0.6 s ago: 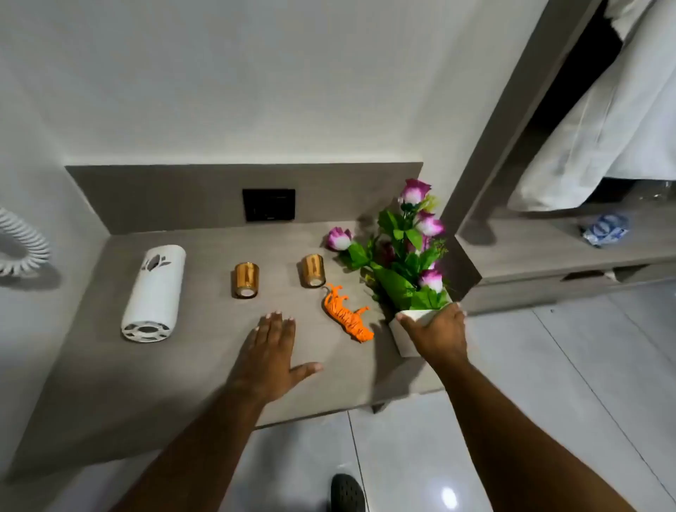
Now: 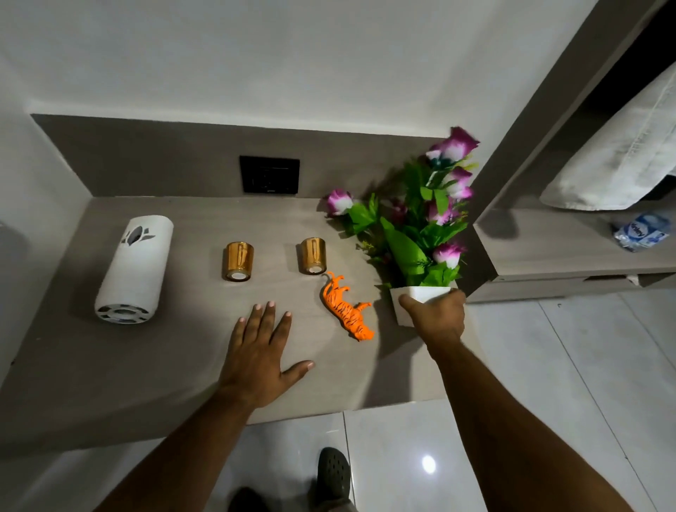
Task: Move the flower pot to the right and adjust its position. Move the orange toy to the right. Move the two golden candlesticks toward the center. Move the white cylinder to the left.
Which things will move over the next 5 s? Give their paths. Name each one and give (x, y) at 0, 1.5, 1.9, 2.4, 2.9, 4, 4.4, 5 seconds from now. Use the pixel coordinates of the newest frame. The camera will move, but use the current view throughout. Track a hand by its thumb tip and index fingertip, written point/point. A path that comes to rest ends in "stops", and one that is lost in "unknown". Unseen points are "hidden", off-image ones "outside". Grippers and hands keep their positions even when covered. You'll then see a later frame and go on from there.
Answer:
white pot with purple flowers: (423, 269) (430, 224) stops
orange toy tiger: (345, 309) (338, 297) (348, 277) (362, 272) hidden (363, 270) stops
golden candle holder: (239, 261) (239, 261) (239, 261) (239, 261) (239, 261) (236, 215) stops
golden candle holder: (314, 255) (314, 255) (314, 255) (314, 255) (314, 255) (301, 216) stops
left hand: (310, 358)/(285, 318) (309, 355)/(285, 313) (309, 354)/(285, 312) (308, 352)/(285, 308) (284, 309)/(261, 288) (254, 226)/(230, 209) (231, 223)/(204, 202) (166, 267)/(138, 272)
right hand: (402, 296)/(443, 294) (338, 307)/(346, 293) (341, 287)/(356, 297) (357, 256)/(357, 274) (330, 230)/(343, 235) (289, 223)/(306, 211) (273, 246)/(305, 220) (253, 301)/(284, 265)

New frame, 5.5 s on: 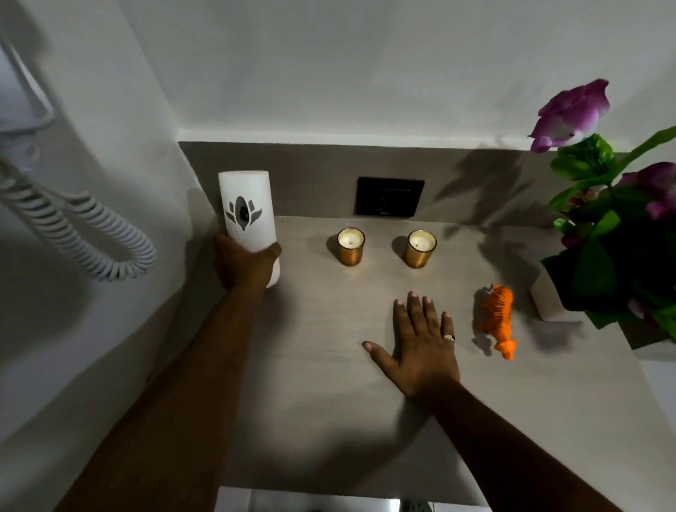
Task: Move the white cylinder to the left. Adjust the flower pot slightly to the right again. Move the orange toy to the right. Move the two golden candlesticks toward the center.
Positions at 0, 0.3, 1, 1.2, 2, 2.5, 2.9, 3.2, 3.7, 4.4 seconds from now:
white pot with purple flowers: (591, 269) (591, 269) (591, 269) (591, 269) (611, 246) (581, 215) (577, 212) (572, 214) stops
orange toy tiger: (499, 320) (499, 320) (499, 320) (499, 320) (499, 320) (499, 320) (499, 320) (496, 320) (477, 280) (480, 279)
white cylindrical air freshener: (250, 227) (231, 221) (229, 227) stops
left hand: (282, 245)/(234, 236) (272, 235)/(215, 235) (356, 355)/(331, 313) (364, 364)/(339, 320) (371, 368)/(339, 334) (371, 350)/(340, 313) (374, 344)/(340, 309) (372, 348)/(340, 308) (372, 346)/(340, 304) (368, 263)/(340, 243)
right hand: (370, 339)/(401, 296) (371, 338)/(400, 296) (377, 344)/(404, 312) (417, 384)/(436, 362) (541, 287)/(589, 292) (529, 252)/(574, 247) (524, 250)/(559, 256) (496, 299)/(505, 323) (481, 256)/(483, 280) (407, 259)/(426, 247)

